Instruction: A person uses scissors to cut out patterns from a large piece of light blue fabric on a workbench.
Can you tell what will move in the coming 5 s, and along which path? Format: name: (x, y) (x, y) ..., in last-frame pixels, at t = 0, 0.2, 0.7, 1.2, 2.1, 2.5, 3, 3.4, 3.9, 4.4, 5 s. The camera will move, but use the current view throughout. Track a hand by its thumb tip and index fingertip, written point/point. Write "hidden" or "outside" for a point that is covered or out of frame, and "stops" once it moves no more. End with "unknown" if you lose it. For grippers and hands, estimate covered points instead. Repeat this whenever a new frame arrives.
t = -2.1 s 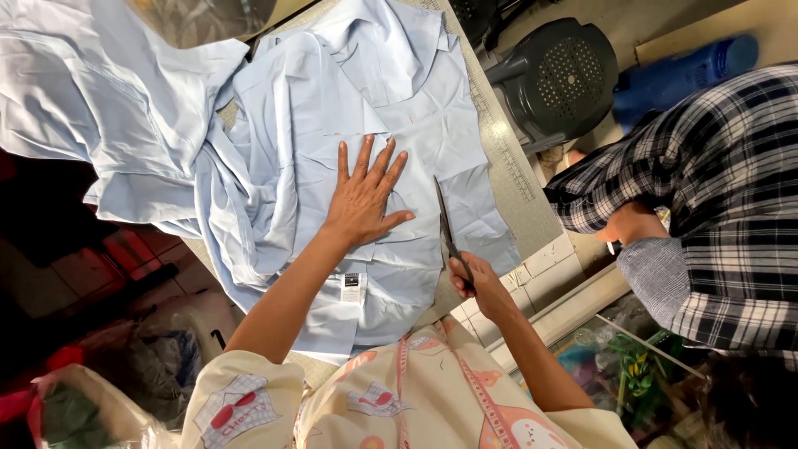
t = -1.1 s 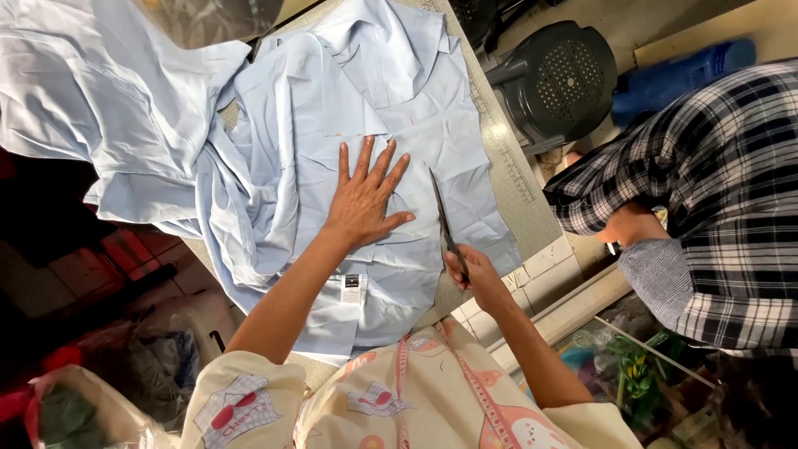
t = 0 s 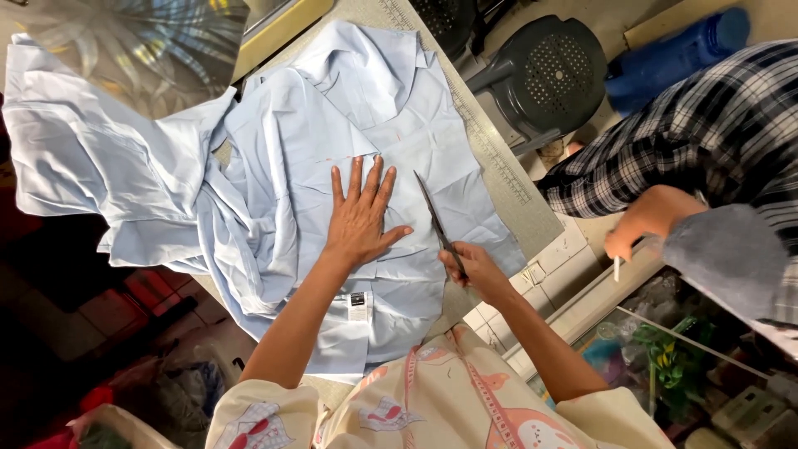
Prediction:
large dark metal scissors: (440, 232) (437, 224) (435, 224) (433, 219) (444, 261) (443, 261) (447, 263) (446, 264) (447, 263) (444, 262) (441, 260)
light blue fabric garment: (294, 206) (294, 205) (293, 206) (291, 205) (300, 214) (305, 212) (321, 205) (307, 206) (310, 204) (309, 208) (302, 209)
left hand: (413, 228)/(394, 169) (413, 228)/(393, 168) (413, 229)/(391, 166) (414, 228)/(392, 166) (388, 144)/(385, 132) (392, 137)/(388, 118) (435, 49)/outside (396, 152)/(395, 115) (377, 79)/(376, 42) (418, 138)/(410, 92) (417, 224)/(404, 170)
right hand: (436, 252)/(448, 264) (434, 242)/(446, 256) (432, 243)/(444, 255) (427, 238)/(440, 248) (439, 287)/(453, 296) (439, 288)/(453, 298) (443, 290)/(464, 299) (443, 292)/(465, 303) (444, 290)/(465, 301) (443, 293)/(453, 301) (438, 281)/(446, 295)

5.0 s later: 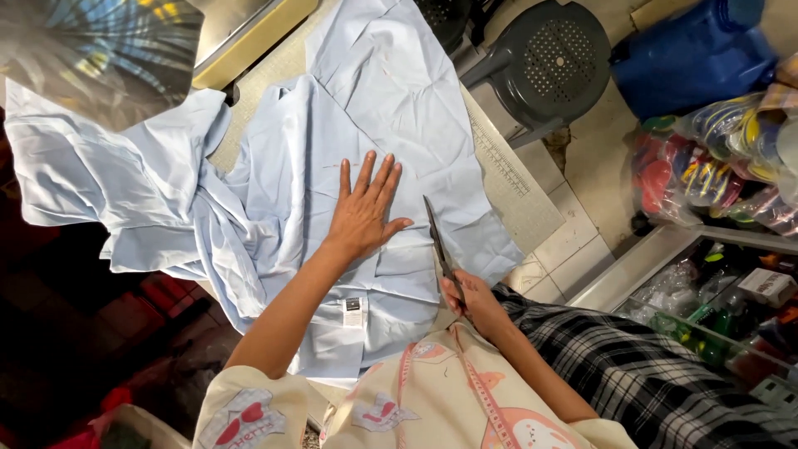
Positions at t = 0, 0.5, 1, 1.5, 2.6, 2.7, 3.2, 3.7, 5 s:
large dark metal scissors: (441, 256) (440, 247) (440, 249) (440, 239) (436, 230) (437, 231) (433, 218) (434, 220) (428, 205)
right hand: (439, 277)/(447, 290) (433, 267)/(443, 281) (434, 272)/(444, 284) (431, 259)/(442, 274) (429, 252)/(441, 263) (431, 255)/(442, 265) (428, 241)/(439, 252) (427, 243)/(438, 255) (418, 225)/(432, 237)

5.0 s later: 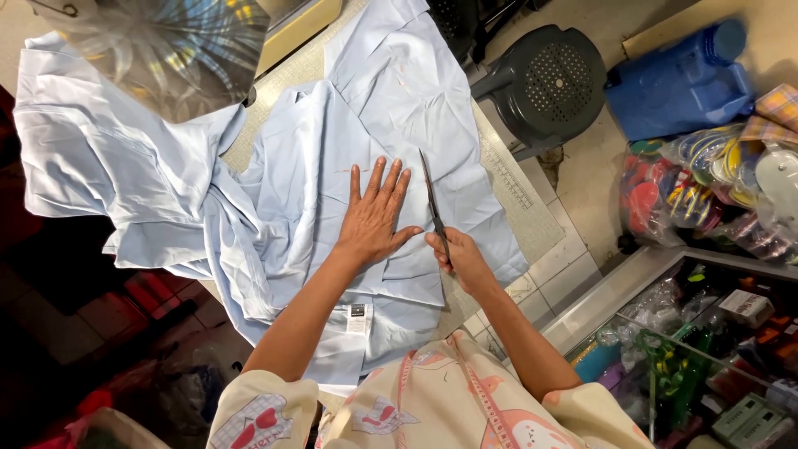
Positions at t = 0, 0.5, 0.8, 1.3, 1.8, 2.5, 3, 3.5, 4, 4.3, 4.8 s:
large dark metal scissors: (435, 215) (445, 244) (454, 277) (457, 274) (460, 280) stops
light blue fabric garment: (304, 213) (305, 220) (309, 233) (313, 232) (308, 239) (304, 237) (308, 236) (307, 235) (306, 234) stops
left hand: (423, 229)/(410, 172) (432, 261)/(417, 206) (439, 289)/(427, 242) (321, 161)/(312, 161) (345, 185)/(346, 169) (328, 168)/(318, 161) (327, 142)/(318, 145) (324, 187)/(316, 179) (332, 150)/(335, 150) (340, 121)/(350, 100) (360, 112)/(351, 68)
right hand: (425, 234)/(437, 246) (439, 272)/(449, 282) (447, 305)/(456, 312) (450, 304)/(462, 313) (457, 310)/(472, 319) (459, 311)/(471, 318) (459, 313)/(470, 319) (460, 313)/(469, 319) (460, 313)/(472, 320) (460, 315)/(470, 321) (462, 313)/(480, 323)

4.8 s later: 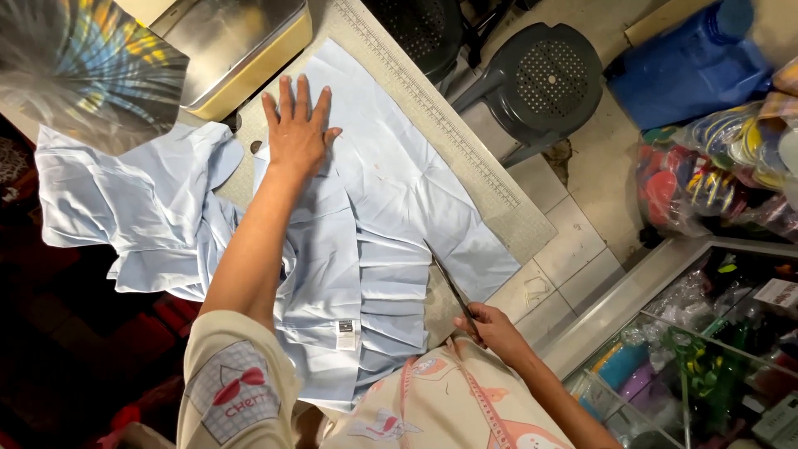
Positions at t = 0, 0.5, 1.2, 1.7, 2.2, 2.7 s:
large dark metal scissors: (453, 288) (453, 288) (445, 280) (442, 275) (442, 270) (441, 268)
left hand: (339, 129)/(326, 88) (401, 223)/(368, 174) (413, 250)/(378, 191) unknown
right hand: (452, 318)/(471, 327) (452, 317)/(464, 324) (443, 307)/(456, 321) (438, 305)/(453, 313) (442, 296)/(454, 307) (440, 297)/(453, 305)

